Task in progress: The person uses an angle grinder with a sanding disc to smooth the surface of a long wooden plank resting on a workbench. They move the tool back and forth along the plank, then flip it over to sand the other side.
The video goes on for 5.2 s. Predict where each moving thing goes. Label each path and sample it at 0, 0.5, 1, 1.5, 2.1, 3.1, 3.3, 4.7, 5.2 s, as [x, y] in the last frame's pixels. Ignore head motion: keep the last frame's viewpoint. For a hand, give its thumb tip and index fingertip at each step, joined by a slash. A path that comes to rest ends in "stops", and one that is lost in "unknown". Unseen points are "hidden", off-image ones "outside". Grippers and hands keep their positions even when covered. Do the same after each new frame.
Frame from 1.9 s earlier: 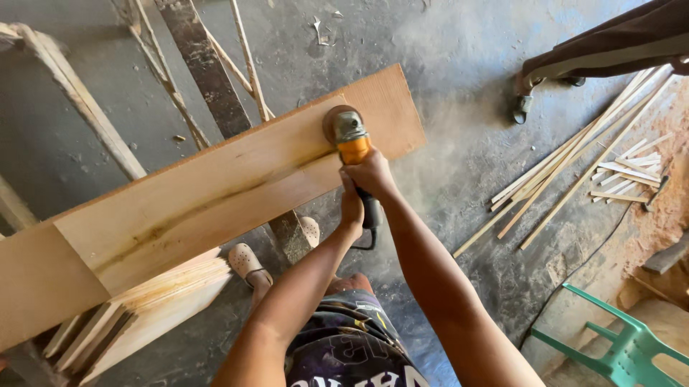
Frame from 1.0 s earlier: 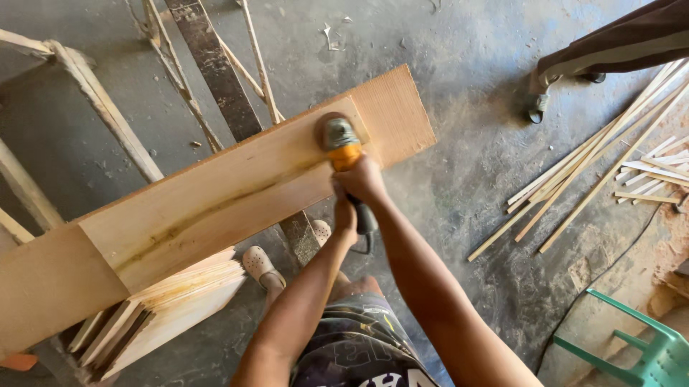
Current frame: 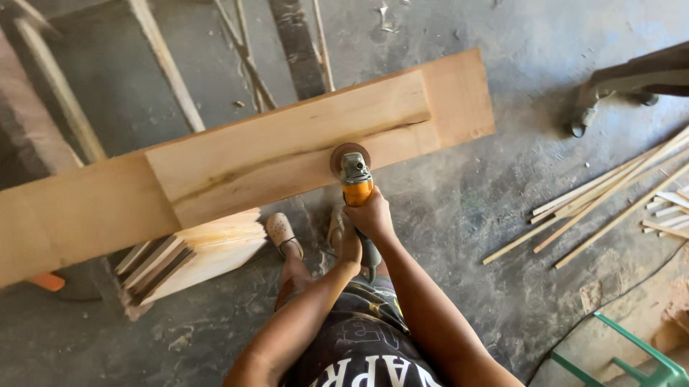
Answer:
orange angle grinder: [358, 193] [296, 212] [232, 232] [226, 240] [310, 195] [227, 232] [256, 221] [241, 205] [309, 181]
left hand: [344, 215]/[362, 214] [285, 234]/[309, 225] [232, 256]/[259, 244] [240, 259]/[265, 250] [296, 214]/[329, 226] [240, 250]/[270, 243] [255, 244]/[284, 240] [244, 230]/[271, 218] [291, 197]/[324, 223]
right hand: [345, 209]/[363, 196] [277, 230]/[296, 212] [215, 257]/[233, 234] [211, 268]/[229, 240] [295, 210]/[309, 198] [213, 256]/[232, 231] [237, 244]/[257, 223] [228, 229]/[241, 210] [295, 194]/[308, 192]

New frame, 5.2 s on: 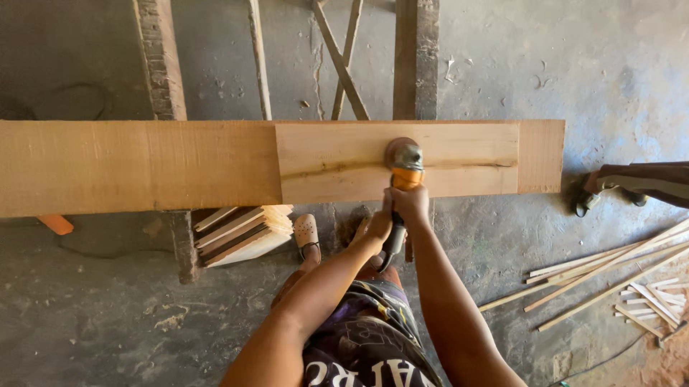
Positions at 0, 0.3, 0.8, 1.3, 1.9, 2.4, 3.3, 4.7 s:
orange angle grinder: [405, 183] [347, 178] [293, 179] [377, 169] [290, 163] [368, 163] [382, 183] [413, 159]
left hand: [385, 193]/[404, 225] [331, 197]/[361, 213] [284, 206]/[317, 207] [359, 187]/[385, 201] [279, 191]/[301, 191] [353, 181]/[381, 195] [368, 204]/[386, 212] [393, 174]/[418, 190]
right hand: [388, 191]/[397, 192] [332, 192]/[348, 186] [286, 197]/[302, 181] [363, 183]/[375, 177] [283, 184]/[296, 174] [357, 180]/[369, 173] [377, 195]/[386, 185] [400, 170]/[411, 164]

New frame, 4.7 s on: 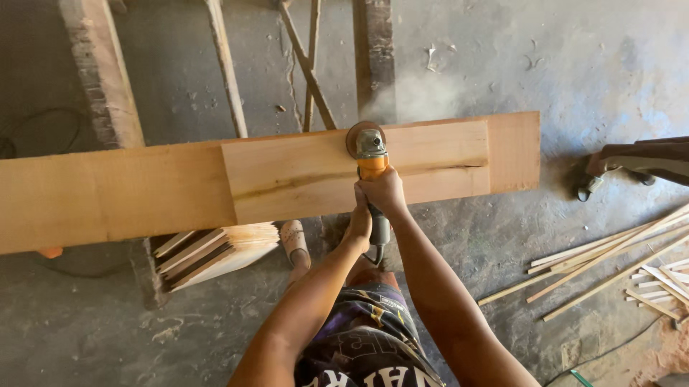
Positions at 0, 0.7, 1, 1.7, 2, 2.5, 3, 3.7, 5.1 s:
orange angle grinder: [374, 170] [282, 185] [286, 198] [355, 187] [353, 182] [475, 169] [480, 217] [480, 277] [483, 294]
pale plank with dark streak: [357, 171] [357, 171] [357, 171] [357, 171] [357, 171] [357, 171] [357, 171] [394, 153] [400, 167]
left hand: [354, 187]/[384, 201] [270, 212]/[301, 210] [287, 219]/[315, 215] [340, 208]/[364, 216] [352, 202]/[375, 203] [456, 180]/[471, 203] [446, 221]/[443, 228] [274, 176]/[279, 183] [283, 191]/[287, 213]
right hand: [358, 183]/[372, 176] [270, 206]/[288, 192] [281, 216]/[295, 198] [347, 200]/[358, 196] [358, 201]/[368, 192] [460, 176]/[467, 178] [476, 217]/[481, 214] [464, 271]/[472, 266] [469, 288]/[475, 286]

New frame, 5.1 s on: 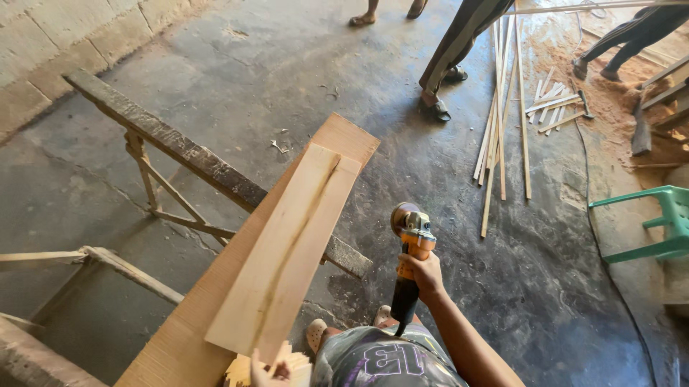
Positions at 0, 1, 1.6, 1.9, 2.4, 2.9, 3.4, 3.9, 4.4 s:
orange angle grinder: [416, 249] [479, 257] [515, 267] [516, 287] [482, 282] [465, 274] [466, 273] [453, 269] [417, 284]
pale plank with dark streak: [289, 245] [335, 255] [429, 237] [411, 235] [390, 214] [366, 222] [352, 210] stops
reddish plank with jagged end: outside outside outside outside outside outside outside outside [283, 369]
left hand: [253, 342]/[274, 352] [307, 365]/[296, 342] [408, 313]/[399, 299] [400, 286]/[394, 280] [393, 277]/[386, 274] [361, 274]/[362, 278] [357, 271]/[357, 274] [390, 311]/[377, 306] [310, 366]/[288, 372]
right hand: [402, 257]/[408, 251] [468, 261]/[467, 256] [509, 268]/[506, 262] [509, 289]/[505, 285] [478, 283]/[473, 283] [462, 275]/[458, 278] [463, 275]/[459, 276] [453, 274]/[448, 271] [416, 295]/[409, 285]

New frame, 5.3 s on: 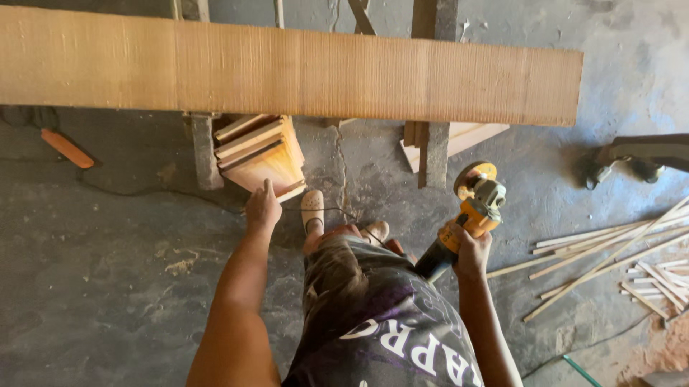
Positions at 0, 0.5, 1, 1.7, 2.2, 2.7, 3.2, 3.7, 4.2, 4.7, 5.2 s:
orange angle grinder: [468, 220] [483, 224] [491, 232] [514, 253] [463, 185] [457, 152] [483, 188] [487, 181] [481, 171] [448, 157] [412, 118]
reddish plank with jagged end: [267, 175] [288, 220] [349, 255] [332, 101] [366, 93] [351, 109] [351, 109] [351, 109] [346, 113] [337, 97] [349, 74]
left hand: [274, 198]/[270, 192] [260, 218]/[247, 218] [39, 356]/[22, 303] [176, 63]/[171, 64] [251, 82]/[238, 68] [420, 212]/[420, 211] [444, 231]/[422, 219] [447, 230]/[441, 224] [300, 161]/[318, 128] [278, 118]/[300, 92] [245, 69]/[253, 56]
right hand: [455, 228]/[459, 217] [472, 228]/[473, 219] [483, 234]/[481, 226] [503, 252]/[504, 246] [452, 185]/[460, 177] [445, 158]/[448, 147] [503, 190]/[483, 177] [492, 181]/[482, 168] [454, 171]/[465, 157] [422, 158]/[432, 146] [395, 117]/[398, 116]

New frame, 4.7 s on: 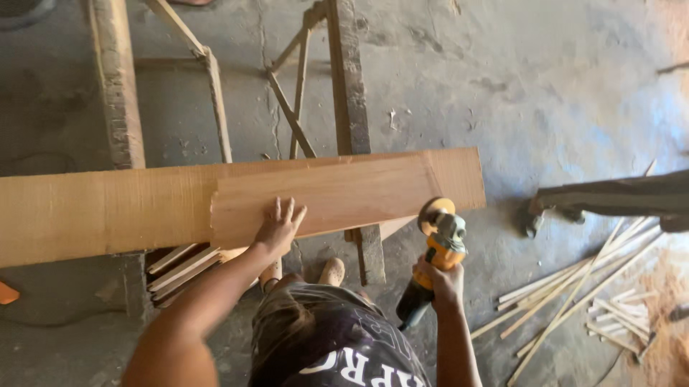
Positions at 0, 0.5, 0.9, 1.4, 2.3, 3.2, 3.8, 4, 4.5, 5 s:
orange angle grinder: [439, 258] [413, 236] [420, 199] [383, 197] [395, 200] [483, 183] [385, 189] [350, 195] [272, 203] [290, 204]
reddish plank with jagged end: [326, 199] [340, 186] [339, 177] [338, 180] [334, 182] [332, 185] [337, 175] [338, 178] [348, 174] [340, 172]
left hand: [285, 229]/[303, 205] [266, 200]/[271, 188] [238, 191]/[224, 175] [233, 202]/[220, 193] [232, 202]/[221, 195] [230, 209]/[218, 199] [234, 199]/[220, 191] stops
right hand: [420, 261]/[425, 249] [400, 237]/[400, 233] [409, 188]/[403, 183] [370, 186]/[370, 189] [377, 197]/[388, 201] [471, 169]/[472, 177] [366, 183]/[376, 189] [331, 193]/[341, 196] [248, 209]/[264, 206] [267, 210]/[284, 207]

